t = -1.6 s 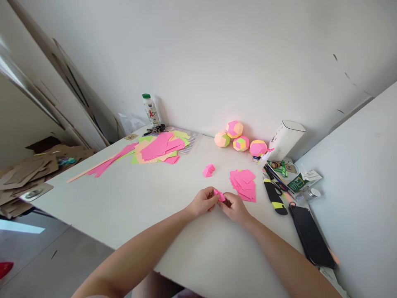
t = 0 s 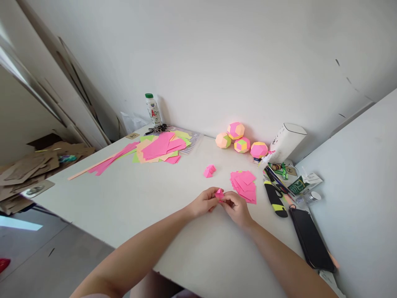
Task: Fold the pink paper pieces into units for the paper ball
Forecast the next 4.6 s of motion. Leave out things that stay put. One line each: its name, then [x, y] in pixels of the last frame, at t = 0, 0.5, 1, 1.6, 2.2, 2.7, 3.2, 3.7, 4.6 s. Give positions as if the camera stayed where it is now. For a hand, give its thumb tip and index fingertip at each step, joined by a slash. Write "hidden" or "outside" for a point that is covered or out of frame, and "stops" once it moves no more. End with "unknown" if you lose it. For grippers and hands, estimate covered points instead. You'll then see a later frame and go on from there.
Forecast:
left hand: [220, 200]/[224, 194] [218, 198]/[222, 192] [220, 198]/[222, 192] [218, 200]/[223, 192] [221, 202]/[225, 194] [224, 204]/[228, 197] [219, 195]/[224, 194] [219, 188]/[222, 194] [218, 189]/[215, 194]
right hand: [221, 201]/[220, 202] [221, 202]/[219, 203] [222, 199]/[220, 200] [225, 195]/[227, 195] [223, 200]/[226, 207] [224, 205]/[227, 209] [224, 202]/[221, 193] [223, 199]/[220, 201] [224, 196]/[223, 198]

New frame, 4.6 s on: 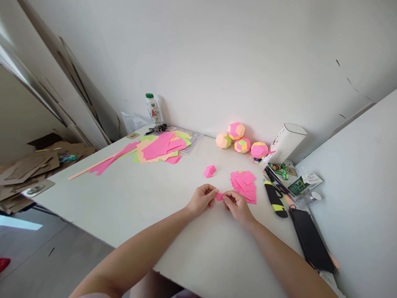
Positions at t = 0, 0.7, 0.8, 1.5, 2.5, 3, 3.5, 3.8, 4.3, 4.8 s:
folded pink paper unit: [219, 196] [219, 195] [219, 195] [220, 191] [206, 177] stops
small pink paper sheet: hidden hidden hidden hidden hidden hidden hidden hidden [247, 187] [222, 203]
left hand: [218, 189]/[215, 194] [217, 189]/[216, 194] [217, 189]/[216, 194] [221, 209]/[225, 198] [223, 211]/[225, 196] [222, 211]/[225, 197] [222, 212]/[225, 198] [222, 211]/[224, 198] [222, 212]/[225, 200] [223, 194]/[228, 199]
right hand: [224, 196]/[223, 199] [223, 196]/[222, 198] [223, 196]/[222, 199] [226, 194]/[225, 196] [212, 177]/[210, 180] [212, 177]/[210, 180] [226, 178]/[222, 178] [246, 184]/[245, 182] [248, 182]/[245, 185] [228, 211]/[222, 211]

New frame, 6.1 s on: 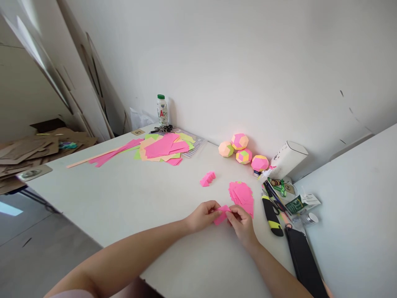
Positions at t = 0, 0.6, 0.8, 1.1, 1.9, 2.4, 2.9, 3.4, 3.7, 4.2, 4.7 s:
right hand: [228, 212]/[228, 212] [225, 222]/[219, 222] [225, 218]/[222, 220] [224, 215]/[225, 223] [226, 213]/[226, 215] [225, 213]/[226, 216] stops

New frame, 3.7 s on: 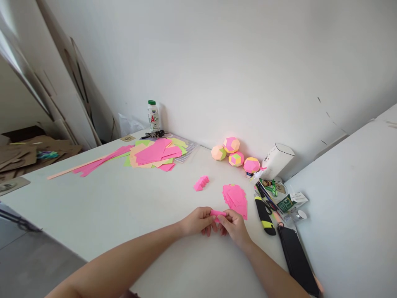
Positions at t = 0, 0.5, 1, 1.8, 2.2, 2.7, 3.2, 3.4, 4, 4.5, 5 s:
left hand: [219, 216]/[216, 223] [220, 216]/[216, 223] [220, 219]/[216, 223] [222, 220]/[214, 225] [219, 223]/[214, 225] [217, 224]/[216, 227] [218, 218]/[217, 222] [217, 214]/[215, 219] [215, 220]/[214, 221] [215, 214]/[211, 216] [216, 205]/[213, 219]
right hand: [220, 214]/[221, 220] [220, 214]/[222, 220] [220, 215]/[222, 221] [220, 215]/[222, 221] [220, 217]/[222, 222] [217, 223]/[220, 225] [225, 220]/[226, 221] [223, 216]/[224, 218] [221, 218]/[222, 222] [221, 217]/[222, 221] [217, 219]/[219, 224]

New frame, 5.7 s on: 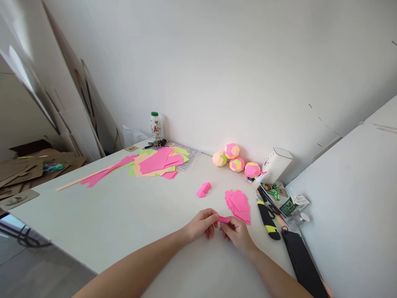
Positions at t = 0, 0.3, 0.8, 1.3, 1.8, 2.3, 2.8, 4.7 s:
left hand: [219, 214]/[217, 222] [219, 220]/[219, 220] [219, 214]/[215, 222] [221, 216]/[218, 225] [222, 224]/[217, 226] [222, 224]/[216, 227] [220, 221]/[220, 223] unknown
right hand: [221, 222]/[221, 227] [222, 223]/[220, 225] [221, 228]/[223, 222] [222, 223]/[221, 230] [223, 223]/[223, 227] [223, 222]/[225, 219] [223, 220]/[225, 227] unknown

